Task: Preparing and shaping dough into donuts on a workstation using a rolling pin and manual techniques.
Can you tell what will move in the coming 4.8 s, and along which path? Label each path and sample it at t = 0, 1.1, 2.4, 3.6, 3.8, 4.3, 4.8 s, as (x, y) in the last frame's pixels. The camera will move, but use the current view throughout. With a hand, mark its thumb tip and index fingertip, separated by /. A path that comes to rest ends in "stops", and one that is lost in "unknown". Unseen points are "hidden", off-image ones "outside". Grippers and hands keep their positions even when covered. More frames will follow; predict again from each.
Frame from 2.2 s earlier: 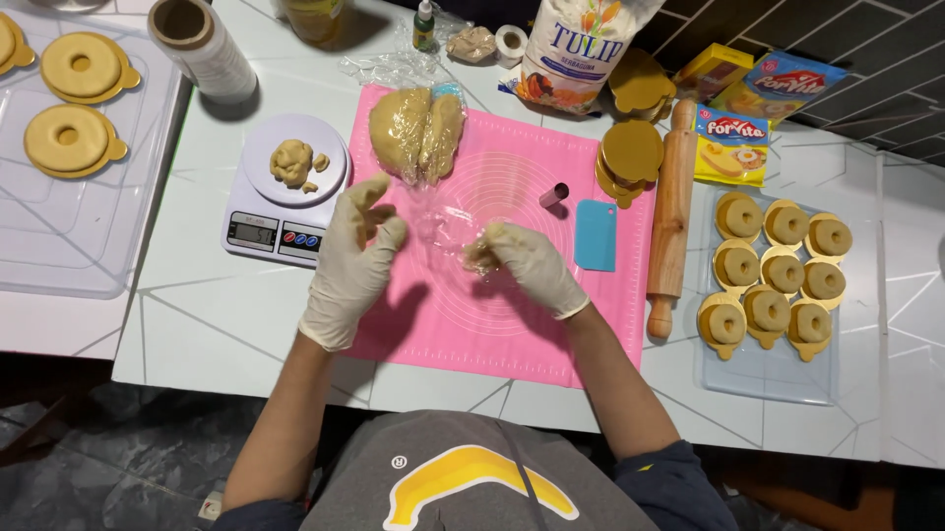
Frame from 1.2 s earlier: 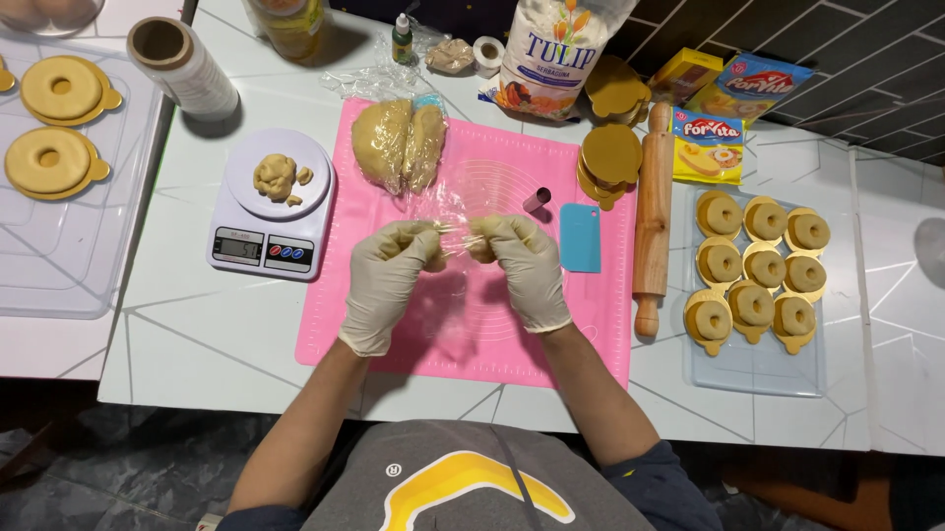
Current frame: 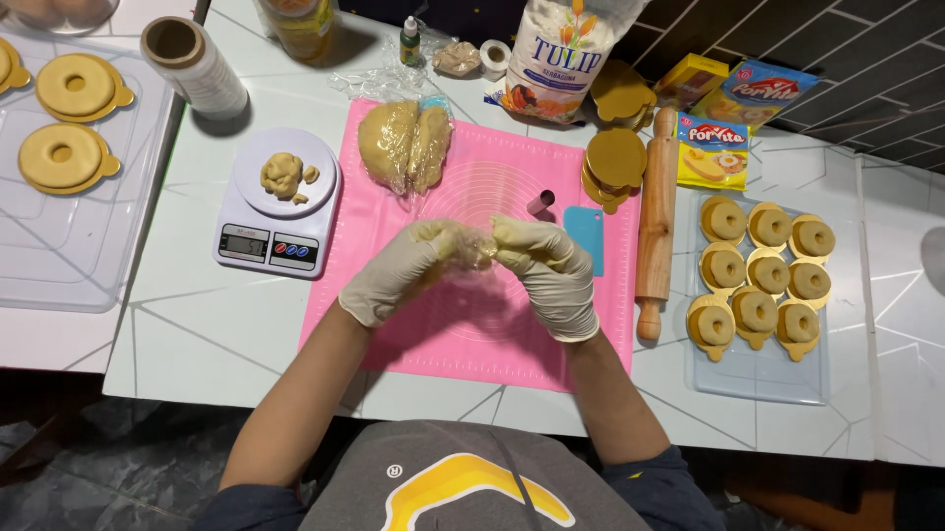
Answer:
small sheet of clear plastic wrap: (470, 254) (498, 252) (473, 298) (473, 298) (473, 298) (473, 288) (434, 201)
left hand: (462, 226)/(480, 236) (441, 216)/(438, 225) (412, 184)/(387, 173) (347, 263)/(353, 239) (340, 311)/(340, 284) (427, 292)/(391, 242) (423, 217)/(423, 216)
right hand: (493, 253)/(508, 233) (585, 249)/(615, 237) (466, 95)/(460, 73) (406, 195)/(438, 99) (425, 177)/(441, 116) (446, 244)/(461, 254) (442, 144)/(441, 154)

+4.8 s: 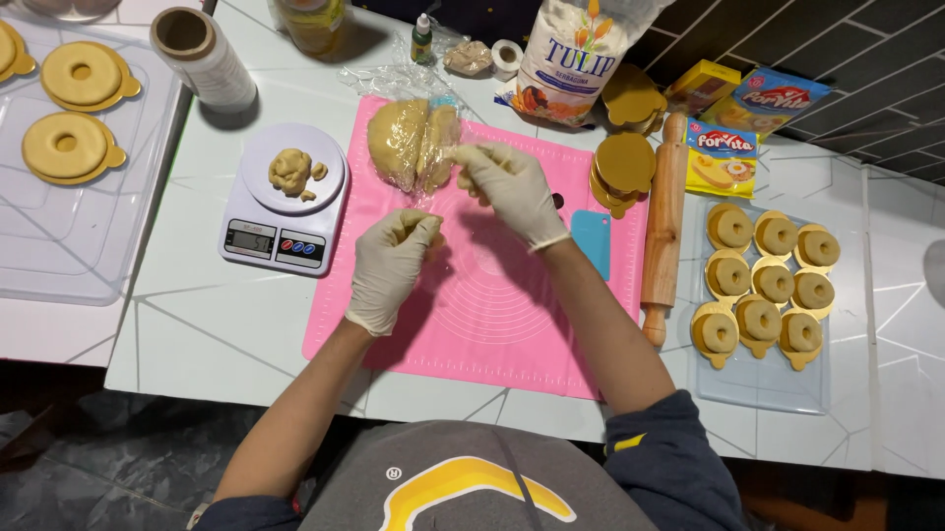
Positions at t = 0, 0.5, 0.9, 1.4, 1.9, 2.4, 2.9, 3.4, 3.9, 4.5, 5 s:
small piece of dough: (289, 171) (289, 171) (289, 171) (289, 171) (289, 171) (289, 171) (302, 162) (305, 161) (312, 153) (508, 229) (495, 255)
small sheet of clear plastic wrap: (447, 204) (367, 70) (374, 64) (406, 77) stops
left hand: (436, 219)/(436, 218) (374, 186)/(338, 151) (408, 207)/(392, 154) (391, 177)/(398, 155) (405, 201)/(424, 119) (429, 192)/(441, 115) (313, 182)/(299, 170) (326, 198)/(326, 163) (324, 162)/(329, 149) (504, 268)/(520, 229) (489, 277)/(486, 263)
right hand: (458, 148)/(457, 157) (373, 63)/(397, 86) (380, 73)/(389, 70) (512, 41)/(503, 22) (570, 281)/(559, 273) (543, 311)/(536, 307) (542, 312)/(536, 311) (541, 309)/(534, 307) (543, 308)/(535, 302) (540, 305)/(535, 303) (500, 279)/(514, 241)

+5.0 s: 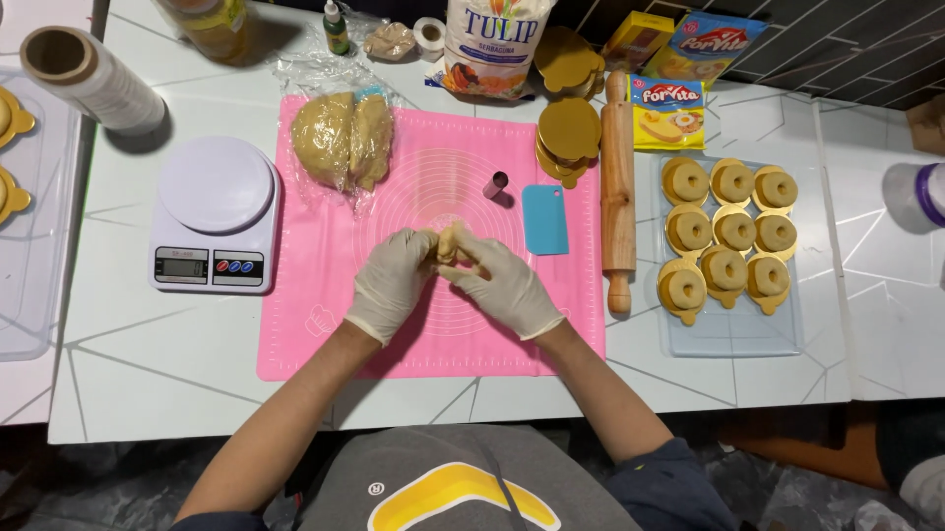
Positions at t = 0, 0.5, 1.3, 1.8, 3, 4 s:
small metal cylinder cutter: (496, 184) (496, 184) (496, 184) (496, 184) (503, 180) (521, 137)
left hand: (445, 269)/(438, 256) (448, 273)/(449, 241) (443, 258)/(437, 240) (441, 248)/(438, 215) (461, 272)/(461, 216) (472, 246)/(471, 222)
right hand: (448, 272)/(459, 230) (446, 265)/(451, 234) (451, 262)/(464, 213) (454, 260)/(482, 216) (487, 185)/(509, 153) (524, 222)/(580, 215)

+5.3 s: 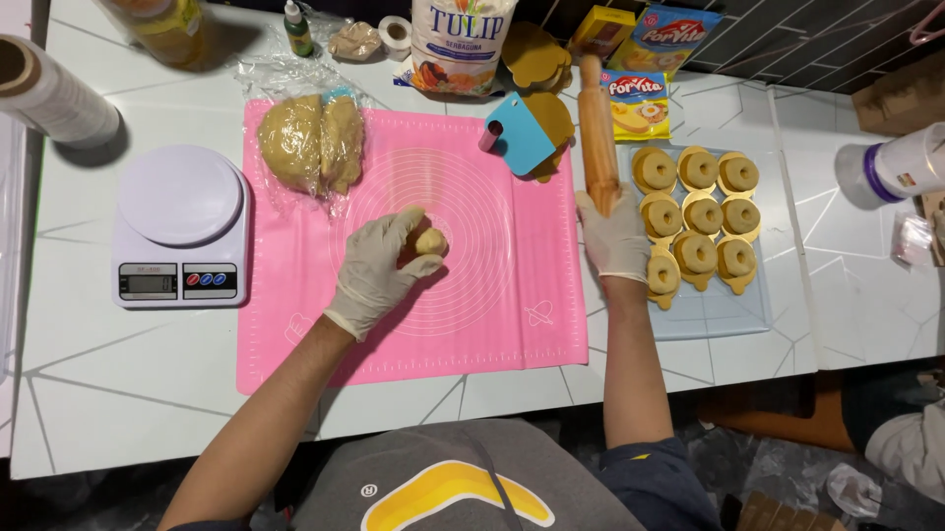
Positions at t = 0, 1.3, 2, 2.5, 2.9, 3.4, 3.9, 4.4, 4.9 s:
small piece of dough: (430, 242) (424, 233) (424, 233) (424, 233) (423, 245) (419, 239) (404, 229) stops
wooden rolling pin: (598, 155) (419, 229) (418, 244) (417, 251) (408, 235) (412, 275) (412, 229) (409, 235) (408, 239)
left hand: (447, 263)/(431, 219) (399, 232)/(397, 177) (393, 248)/(393, 199) (386, 256)/(388, 214) (428, 219)/(412, 211) (426, 222)/(406, 213) (407, 193)/(389, 143) (399, 218)/(392, 166) (407, 227)/(392, 172)
right hand: (573, 192)/(616, 184) (452, 221)/(449, 207) (451, 241)/(448, 216) (448, 254)/(446, 218) (441, 219)/(433, 176) (444, 287)/(439, 239) (436, 189)/(426, 153) (438, 219)/(435, 177) (431, 229)/(437, 180)

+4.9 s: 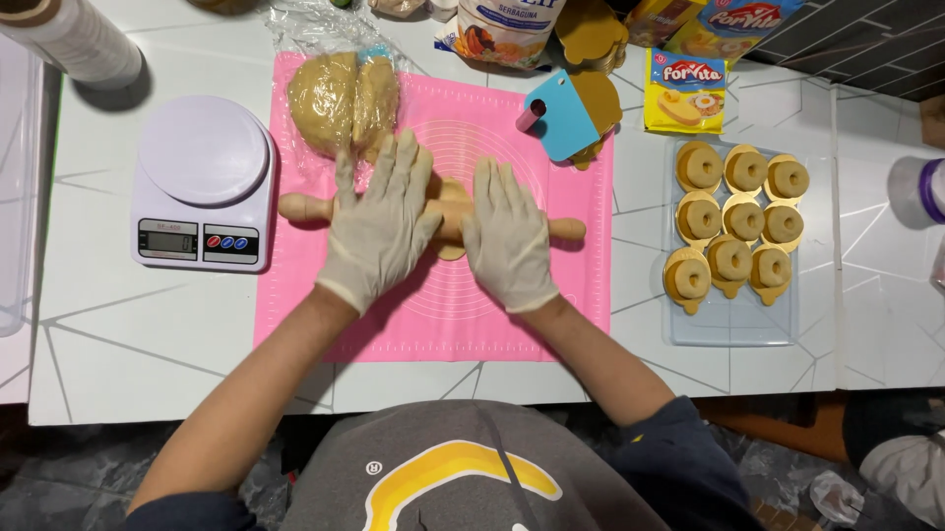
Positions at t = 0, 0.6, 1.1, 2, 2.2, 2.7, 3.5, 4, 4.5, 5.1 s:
wooden rolling pin: (439, 221) (439, 229) (438, 214) (443, 262) (443, 234) (443, 220) (446, 217) (444, 202) (444, 245) (444, 264)
left hand: (439, 209)/(429, 149) (437, 227)/(422, 171) (435, 198)/(420, 143) (431, 272)/(427, 222) (433, 217)/(426, 161) (432, 182)/(421, 118) (441, 195)/(427, 131) (440, 165)/(433, 105) (433, 255)/(423, 197) (432, 284)/(428, 229)
right hand: (464, 214)/(476, 162) (467, 229)/(481, 178) (477, 192)/(484, 147) (478, 270)/(488, 222) (484, 216)/(484, 172) (478, 191)/(475, 148) (474, 210)/(475, 164) (478, 180)/(477, 137) (470, 262)/(487, 213) (472, 285)/(486, 240)

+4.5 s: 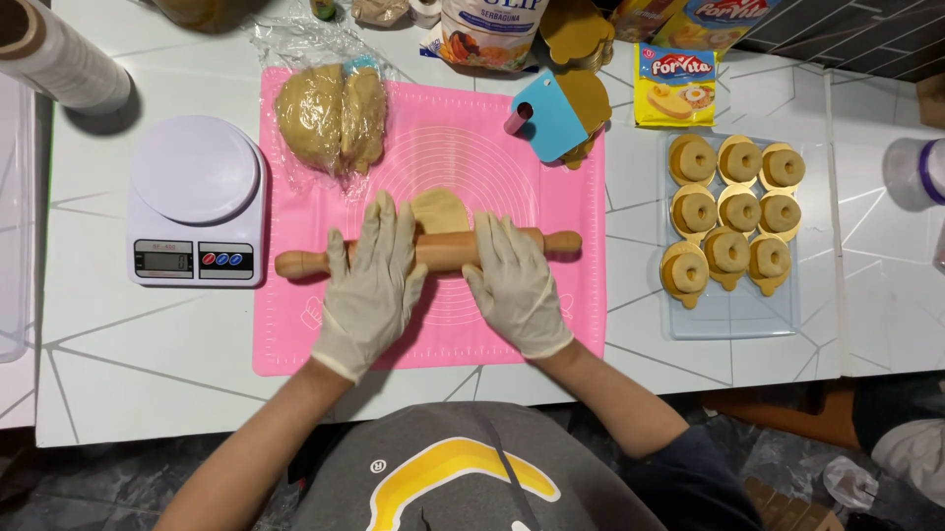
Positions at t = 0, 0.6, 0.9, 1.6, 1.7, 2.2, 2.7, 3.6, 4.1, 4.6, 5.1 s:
small piece of dough: (440, 218) (440, 218) (440, 218) (449, 245) (446, 244) (487, 251) (453, 179) (475, 180) (529, 166) (526, 164) (530, 171)
wooden rolling pin: (433, 252) (434, 271) (434, 285) (641, 171) (633, 172) (642, 188) stops
left hand: (423, 263)/(409, 205) (423, 291)/(416, 237) (425, 308)/(421, 259) (441, 220)/(423, 209) (442, 221)/(427, 208) (483, 210)/(480, 210) (442, 171)/(436, 169) (457, 175)/(446, 174) (497, 177)/(486, 159) (502, 177)/(504, 155) (498, 173)/(510, 157)
right hand: (460, 267)/(475, 218) (464, 291)/(476, 245) (466, 315)/(470, 265) (614, 206)/(658, 191) (611, 207)/(655, 190) (524, 202)/(506, 184) (465, 133)/(460, 155) (479, 119)/(472, 124) (562, 99)/(550, 120) (566, 107)/(552, 103) (547, 123)/(554, 131)

